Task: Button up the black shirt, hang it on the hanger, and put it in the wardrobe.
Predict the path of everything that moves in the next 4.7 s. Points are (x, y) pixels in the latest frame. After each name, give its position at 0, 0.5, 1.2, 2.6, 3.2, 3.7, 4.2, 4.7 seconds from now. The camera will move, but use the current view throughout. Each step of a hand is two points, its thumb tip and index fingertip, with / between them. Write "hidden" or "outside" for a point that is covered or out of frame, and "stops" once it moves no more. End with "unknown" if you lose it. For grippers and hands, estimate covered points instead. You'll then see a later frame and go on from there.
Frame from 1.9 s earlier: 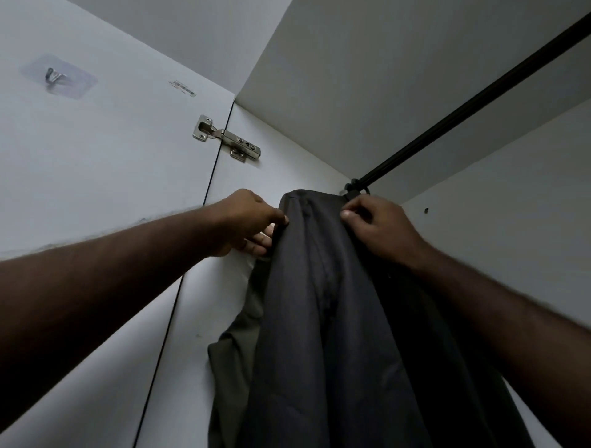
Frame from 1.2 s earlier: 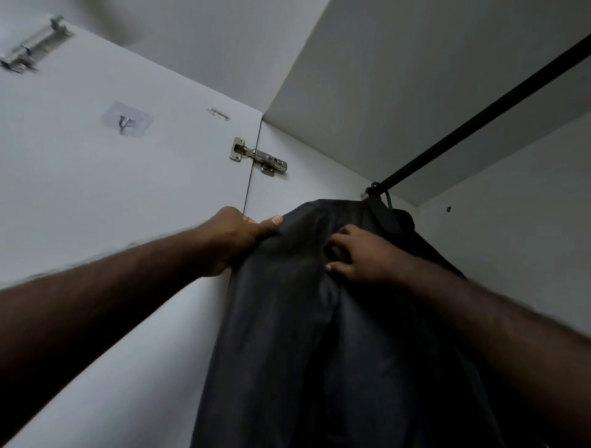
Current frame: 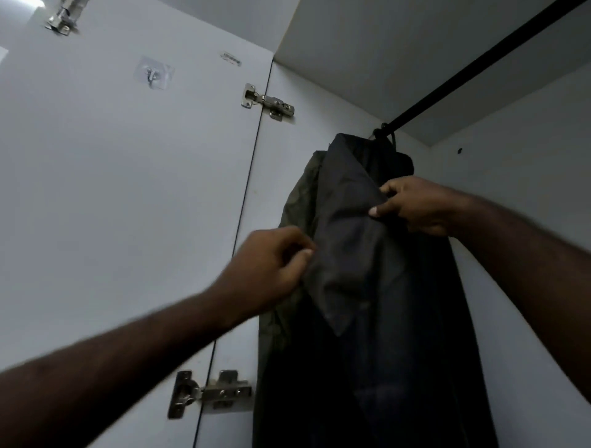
black button-up shirt: (379, 314) (409, 308) (377, 328) (356, 305) (358, 306) (365, 319) (361, 312) (358, 285)
left hand: (310, 250)/(314, 254) (359, 259)/(330, 249) (275, 214)/(278, 221) (257, 223)/(257, 224) (316, 280)/(323, 244) (315, 330)/(327, 274) (356, 314)/(364, 275) (426, 286)/(435, 256)
right hand: (369, 214)/(367, 208) (418, 177)/(418, 187) (359, 261)/(358, 271) (292, 271)/(305, 254) (303, 337)/(327, 313) (323, 437)/(348, 407) (400, 353)/(402, 352) (443, 273)/(469, 268)

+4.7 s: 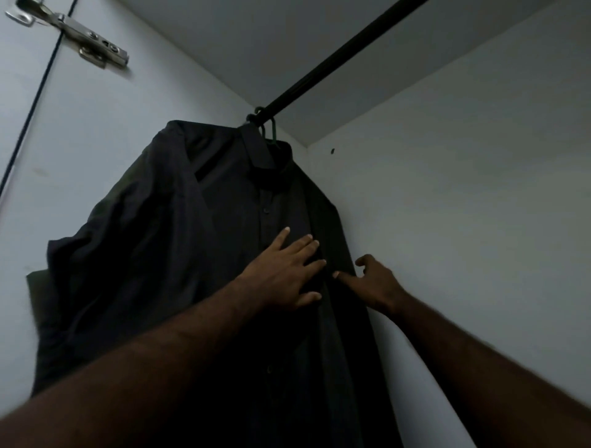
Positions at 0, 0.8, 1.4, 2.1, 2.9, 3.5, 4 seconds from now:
black button-up shirt: (240, 305) (240, 277) (249, 278) (281, 258) (245, 342) (255, 359) (267, 356)
left hand: (319, 291)/(325, 254) (329, 243)/(316, 265) (322, 265)/(309, 265) (372, 197)/(363, 193) (400, 276)/(393, 271) (232, 242)/(249, 249) (229, 249)/(195, 270)
right hand: (334, 273)/(355, 263) (333, 275)/(346, 278) (403, 229)/(415, 239) (425, 196)/(427, 204) (390, 316)/(387, 310) (377, 299)/(406, 268) (413, 280)/(405, 279)

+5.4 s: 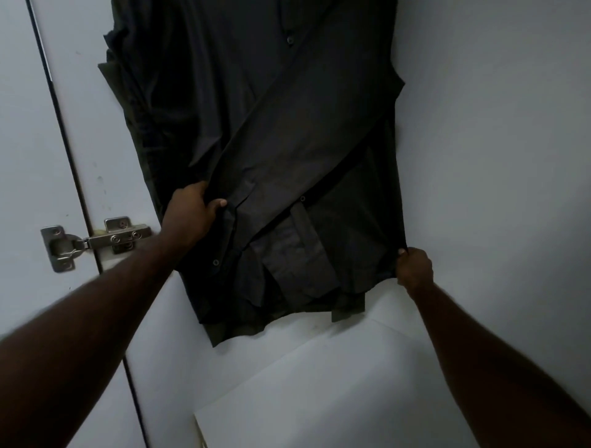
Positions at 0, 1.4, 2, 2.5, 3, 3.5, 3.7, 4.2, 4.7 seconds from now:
black button-up shirt: (272, 129) (258, 140) (260, 137) (260, 133) (251, 93) (257, 80) (258, 83) (261, 106) (235, 118)
left hand: (223, 197)/(212, 193) (260, 260)/(244, 205) (247, 218)/(241, 180) (248, 200)/(243, 180) (235, 27)/outside (227, 35)/outside (227, 41)/outside (237, 73)/(234, 14) (235, 189)/(246, 140)
right hand: (401, 253)/(398, 263) (259, 232)/(280, 211) (248, 194)/(263, 172) (262, 196)/(277, 180) (252, 9)/(264, 25) outside outside (245, 17)/outside (252, 170)/(268, 126)

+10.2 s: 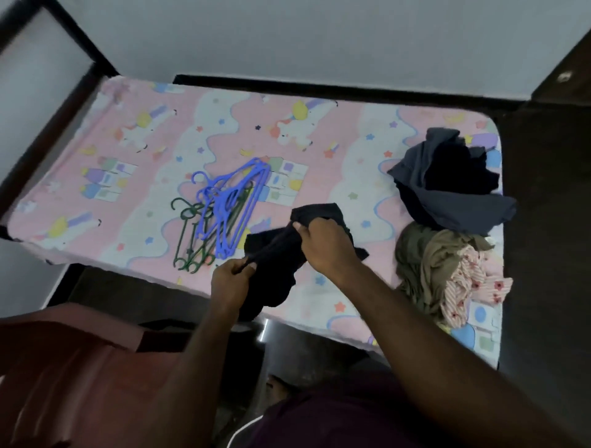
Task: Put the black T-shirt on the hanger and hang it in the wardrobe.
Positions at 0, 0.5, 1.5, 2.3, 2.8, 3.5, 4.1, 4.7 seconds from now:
black NASA T-shirt: (282, 259) (221, 262) (178, 242) (135, 135) (225, 284) (238, 261) (241, 256) (254, 245)
left hand: (252, 266)/(253, 273) (203, 251)/(182, 215) (130, 229)/(115, 212) outside (167, 214)/(172, 216) (184, 243)/(174, 256) (218, 233)/(217, 213) (188, 223)/(160, 234)
right hand: (296, 221)/(314, 245) (154, 169)/(158, 203) (213, 76)/(220, 82) outside (202, 247)/(218, 247) (238, 213)/(231, 218) (237, 191)/(225, 204) (260, 180)/(254, 182)

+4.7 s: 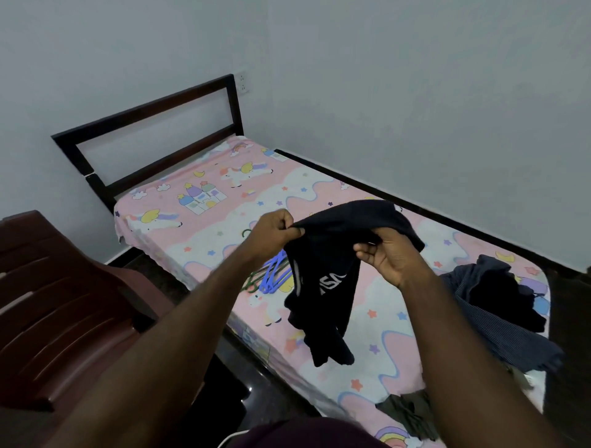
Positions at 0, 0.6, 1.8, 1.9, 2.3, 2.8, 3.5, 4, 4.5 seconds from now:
black NASA T-shirt: (330, 272) (310, 291) (336, 241) (339, 246) (346, 234) (322, 262) (316, 254) (332, 266) (315, 262)
left hand: (302, 233)/(287, 231) (317, 227)/(317, 219) (284, 172)/(271, 171) (289, 192)/(273, 185) (268, 192)/(264, 196) (260, 211)/(251, 193) (331, 168)/(322, 183) (306, 180)/(302, 189) (241, 164)/(230, 182)
right hand: (364, 223)/(358, 224) (321, 234)/(317, 214) (394, 138)/(398, 143) (394, 149)/(400, 151) (422, 128)/(423, 133) (436, 189)/(461, 178) (349, 248)/(350, 239) (386, 243)/(387, 252) (388, 243)/(392, 236)

